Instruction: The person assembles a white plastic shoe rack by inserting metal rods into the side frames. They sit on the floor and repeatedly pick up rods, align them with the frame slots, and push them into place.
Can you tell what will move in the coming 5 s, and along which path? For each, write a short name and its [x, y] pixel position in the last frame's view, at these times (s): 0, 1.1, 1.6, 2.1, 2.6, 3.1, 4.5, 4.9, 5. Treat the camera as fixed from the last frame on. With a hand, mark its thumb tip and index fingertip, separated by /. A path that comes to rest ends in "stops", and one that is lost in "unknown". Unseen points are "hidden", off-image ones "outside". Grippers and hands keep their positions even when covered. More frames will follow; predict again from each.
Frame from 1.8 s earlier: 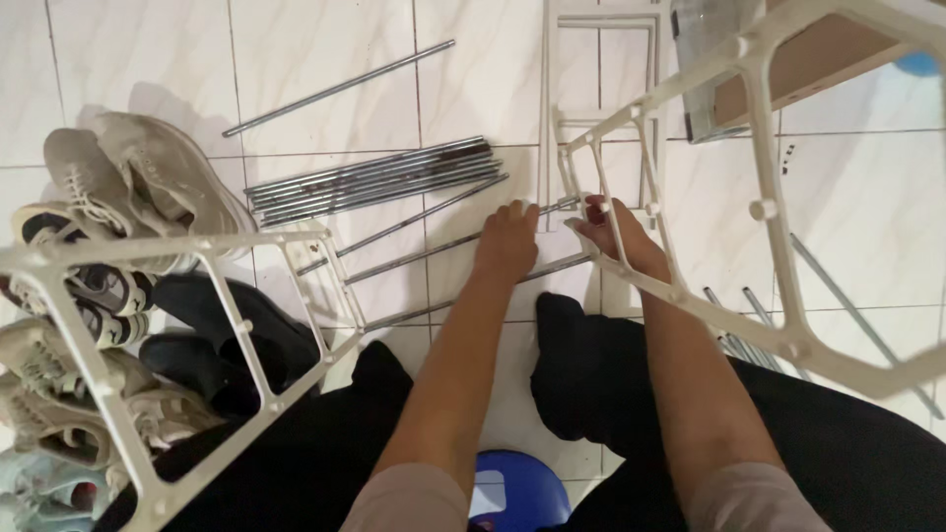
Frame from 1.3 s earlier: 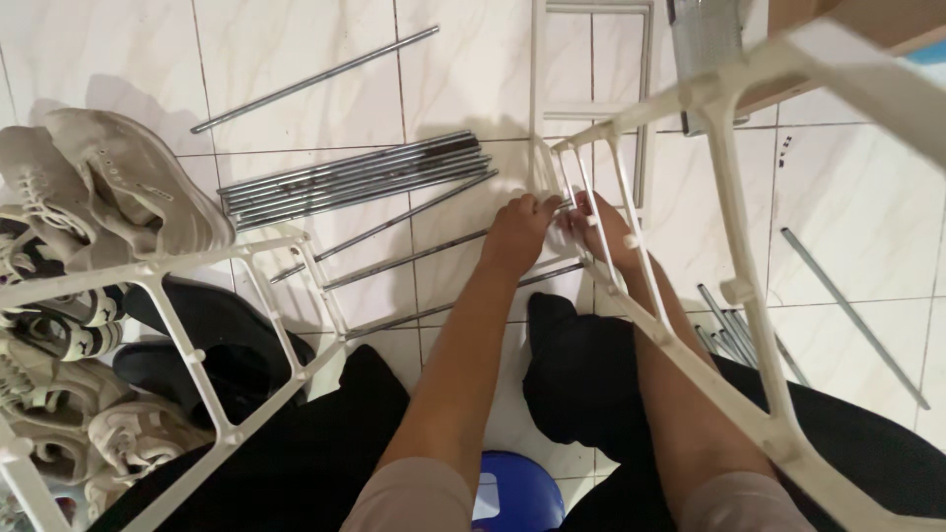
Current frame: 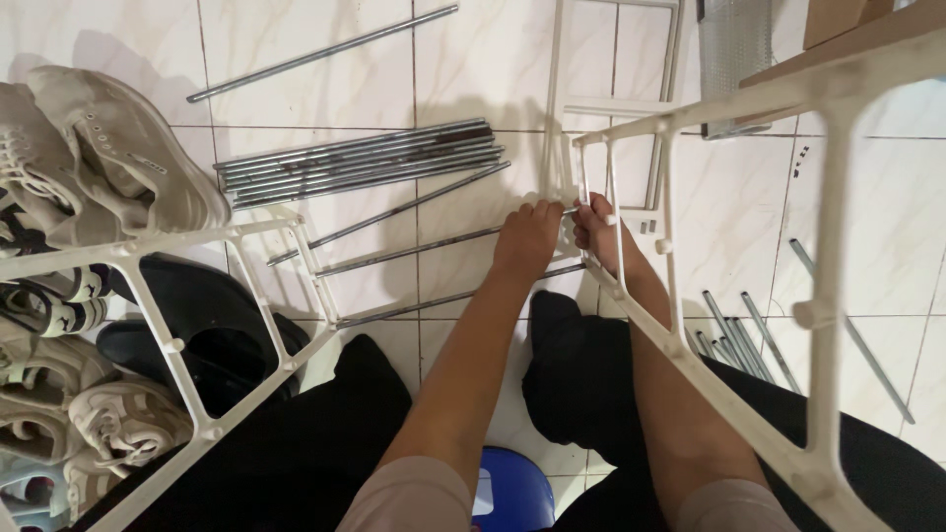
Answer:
white plastic side frame: [185, 340] [185, 340] [185, 340] [185, 340] [156, 340] [122, 288] [48, 319] [70, 233] [78, 239]
white plastic side frame: [739, 273] [753, 277] [738, 291] [700, 266] [684, 285] [668, 231] [708, 243] [706, 199] [764, 240]
metal rod: [443, 242] [446, 240] [433, 237] [436, 249] [402, 240] [382, 217] [400, 239] [403, 258] [405, 267]
metal rod: [458, 297] [458, 297] [458, 297] [478, 299] [466, 289] [401, 282] [410, 291] [458, 292] [452, 297]
left hand: [548, 229]/[555, 212] [550, 227]/[559, 212] [531, 224]/[527, 208] [523, 227]/[493, 248] [520, 220]/[484, 246] [516, 200]/[475, 222] [483, 220]/[473, 221] [455, 249]/[446, 222] [440, 255]/[433, 232]
right hand: [580, 208]/[575, 209] [575, 201]/[571, 209] [571, 195]/[571, 208] [580, 193]/[555, 213] [593, 173]/[566, 206] [596, 153]/[563, 172] [561, 184]/[560, 184] [586, 193]/[580, 171] [602, 200]/[588, 186]

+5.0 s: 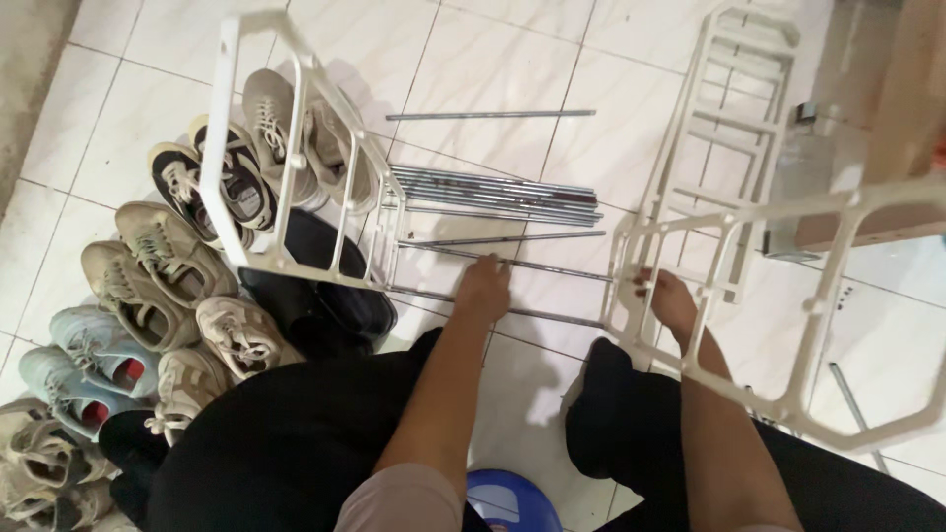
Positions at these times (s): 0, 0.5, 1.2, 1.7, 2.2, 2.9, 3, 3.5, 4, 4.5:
white plastic side frame: [296, 170] [288, 142] [343, 124] [299, 181] [274, 229] [235, 255] [236, 263] [210, 279] [182, 311] [150, 328]
white plastic side frame: [783, 296] [650, 331] [722, 297] [691, 283] [638, 241] [638, 241] [638, 241] [638, 241] [638, 241] [772, 411]
metal rod: [506, 262] [478, 306] [479, 261] [481, 230] [473, 221] [464, 205] [464, 205] [464, 205] [464, 205] [526, 291]
metal rod: [514, 312] [472, 345] [462, 302] [474, 278] [479, 269] [460, 245] [460, 245] [460, 245] [460, 245] [504, 340]
metal rod: [503, 239] [503, 239] [503, 239] [503, 239] [492, 231] [505, 209] [499, 202] [501, 180] [538, 196] [562, 250]
left hand: [505, 285]/[503, 266] [472, 306]/[468, 300] [435, 298]/[431, 275] [417, 278]/[417, 277] [434, 286]/[421, 282] [396, 228]/[366, 211] [398, 228]/[371, 215] [394, 236]/[382, 219] [386, 200]/[383, 199] [402, 208]/[402, 201]
right hand: [646, 280]/[636, 268] [559, 356]/[566, 353] [513, 318]/[523, 295] [546, 268]/[534, 258] [526, 249]/[519, 240] [534, 235]/[533, 221] [533, 231]/[529, 214] [523, 210]/[519, 194] [506, 192]/[504, 184] [499, 237]/[502, 236]

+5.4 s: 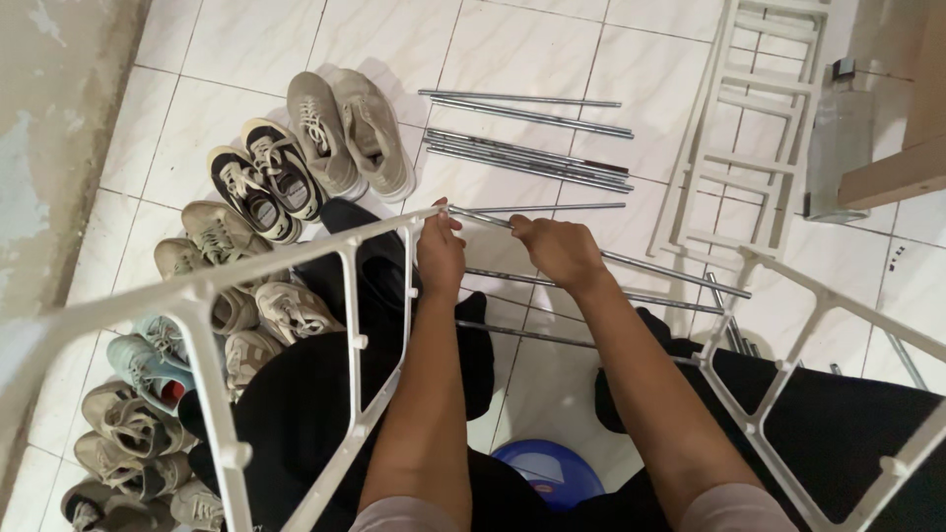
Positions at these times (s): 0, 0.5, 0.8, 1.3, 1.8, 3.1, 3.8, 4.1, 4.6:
white plastic side frame: [251, 384] [249, 391] [246, 398] [243, 386] [274, 370] [340, 363] [301, 335] [306, 330] [321, 345]
white plastic side frame: [843, 406] [829, 396] [829, 396] [829, 396] [815, 385] [843, 382] [845, 387] [844, 387] [840, 411]
metal rod: [591, 290] [585, 288] [585, 288] [585, 288] [595, 282] [564, 279] [570, 294] [581, 294] [589, 285]
metal rod: [599, 253] [592, 246] [596, 235] [588, 246] [585, 243] [549, 224] [557, 243] stops
left hand: [445, 216]/[445, 202] [440, 219]/[446, 210] [438, 220]/[439, 207] [439, 224]/[438, 211] [454, 215]/[452, 197] [443, 219]/[427, 211] [453, 243]/[435, 239] [459, 246]/[418, 235] [583, 250]/[594, 212]
right hand: [525, 234]/[519, 226] [506, 234]/[505, 217] [497, 223]/[506, 230] [497, 228]/[507, 237] [500, 216]/[511, 217] [548, 251]/[553, 231] [681, 262]/[700, 262] [689, 255]/[688, 274] [691, 248]/[687, 265]

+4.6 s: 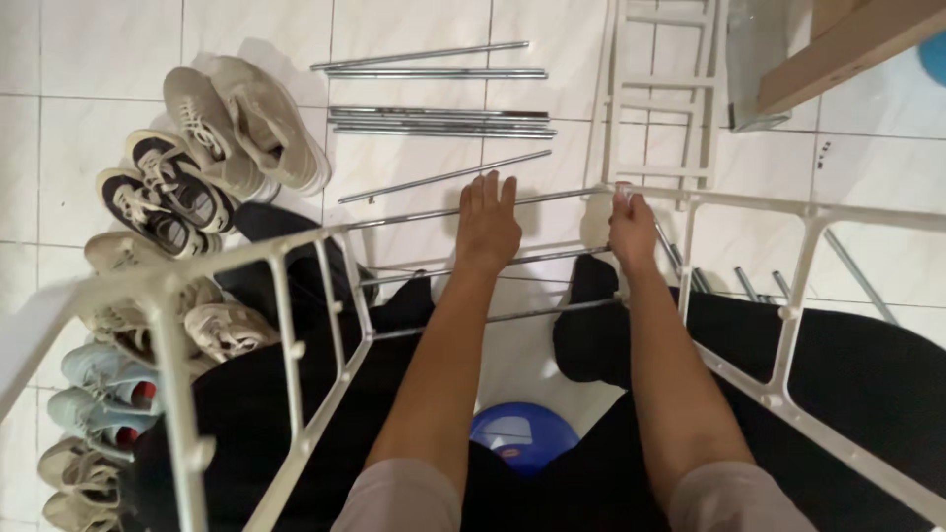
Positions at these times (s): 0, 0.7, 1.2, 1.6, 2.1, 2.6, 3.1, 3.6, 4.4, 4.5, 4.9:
white plastic side frame: [791, 318] [765, 321] [773, 322] [765, 325] [761, 325] [760, 324] [791, 335] [784, 353] [758, 325] [754, 326] [756, 333]
left hand: [506, 218]/[507, 177] [543, 198]/[529, 198] [542, 201]/[529, 199] [542, 201]/[529, 199] [543, 198]/[528, 197] [542, 198]/[527, 198] [555, 199]/[543, 197] [557, 196]/[545, 198] [539, 196]/[523, 197] [536, 195]/[516, 198] [535, 193]/[516, 200]
right hand: [616, 191]/[616, 209] [609, 183]/[597, 187] [609, 181]/[594, 189] [607, 184]/[600, 179] [606, 182]/[603, 173] [604, 185]/[602, 174] [588, 177]/[601, 182] [597, 176]/[605, 183] [565, 190]/[606, 168] stops

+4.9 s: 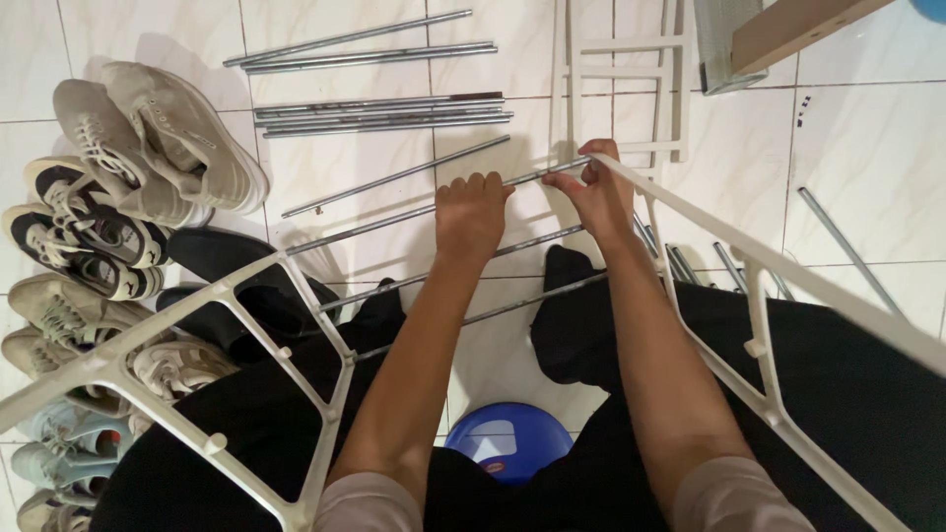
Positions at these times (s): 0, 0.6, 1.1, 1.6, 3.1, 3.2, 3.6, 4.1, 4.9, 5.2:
white plastic side frame: [214, 421] [214, 421] [214, 421] [214, 421] [214, 421] [214, 421] [214, 421] [217, 295] [186, 251] [181, 252]
white plastic side frame: [761, 347] [762, 320] [708, 261] [670, 242] [615, 243] [615, 243] [615, 243] [753, 275] [738, 210] [730, 212]
metal rod: [492, 253] [492, 253] [492, 253] [492, 253] [492, 253] [492, 253] [492, 253] [455, 295] [442, 251] [458, 228]
metal rod: [485, 315] [485, 315] [485, 315] [485, 315] [485, 315] [485, 315] [485, 315] [474, 303] [450, 286] [445, 275]
metal rod: [439, 207] [446, 198] [442, 196] [428, 187] [423, 178] [420, 177] [415, 174] [454, 217] [441, 188] [443, 171]
metal rod: [396, 176] [396, 176] [396, 176] [396, 176] [399, 131] [402, 124] [401, 137] [449, 211] [467, 276] [489, 293]
left hand: [513, 188]/[493, 197] [490, 199]/[488, 177] [404, 216]/[397, 212] [386, 213]/[389, 202] [382, 200]/[381, 184] [387, 197]/[379, 179] [412, 251]/[406, 237] [373, 352]/[364, 346] [329, 304]/[322, 300] [330, 305]/[317, 293]
right hand: [545, 183]/[585, 157] [552, 173]/[587, 156] [540, 179]/[569, 165] [547, 161]/[571, 152] [456, 156]/[461, 145] [453, 161]/[459, 143] [464, 185]/[463, 166] [485, 231]/[485, 209] [462, 283]/[449, 253] [437, 283]/[435, 259]

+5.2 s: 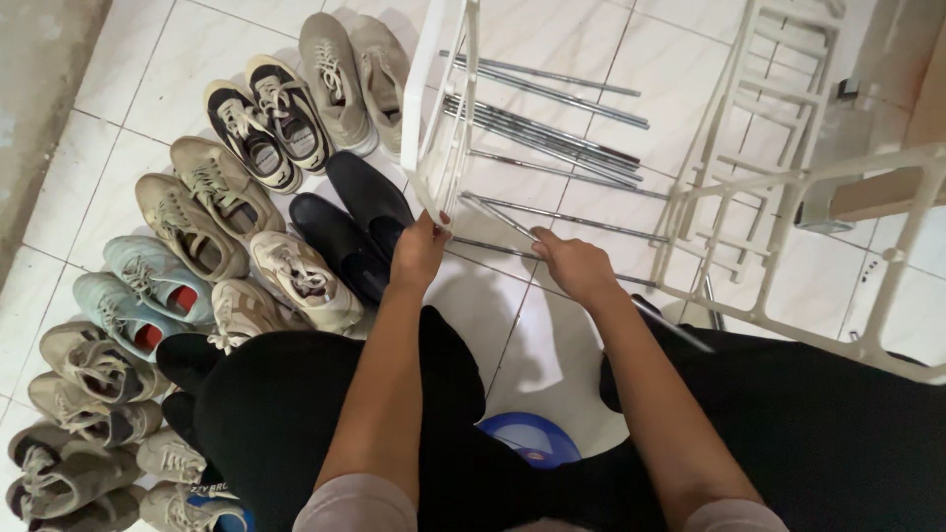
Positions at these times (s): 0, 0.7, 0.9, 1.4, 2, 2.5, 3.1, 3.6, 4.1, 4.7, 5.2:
white plastic side frame: [443, 118] [439, 110] [440, 108] [439, 112] [442, 111] [437, 102] [428, 102] [414, 102] [424, 106] [423, 101] [439, 93]
white plastic side frame: [813, 251] [792, 257] [759, 259] stops
metal rod: [532, 257] [491, 241] [591, 257] stops
metal rod: [584, 270] [596, 265] [595, 262] [612, 247] [589, 253] [581, 248] [576, 250] [568, 252] [562, 254] [568, 240] [573, 242]
left hand: [447, 234]/[441, 221] [447, 226]/[439, 211] [447, 225]/[441, 209] [448, 221]/[440, 208] [448, 219]/[440, 197] [450, 215]/[443, 197] [445, 212]/[437, 194] [443, 214]/[434, 193] [446, 220]/[435, 202] [446, 214]/[440, 220] [450, 214]/[440, 226]
right hand: [542, 249]/[542, 233] [510, 241]/[511, 232] [502, 236]/[508, 236] [510, 241]/[502, 227] [497, 231]/[498, 230] [491, 228]/[480, 211] [481, 224]/[479, 213] [480, 225]/[475, 212] [469, 220]/[468, 228] [461, 217]/[474, 220] [462, 215]/[475, 229]

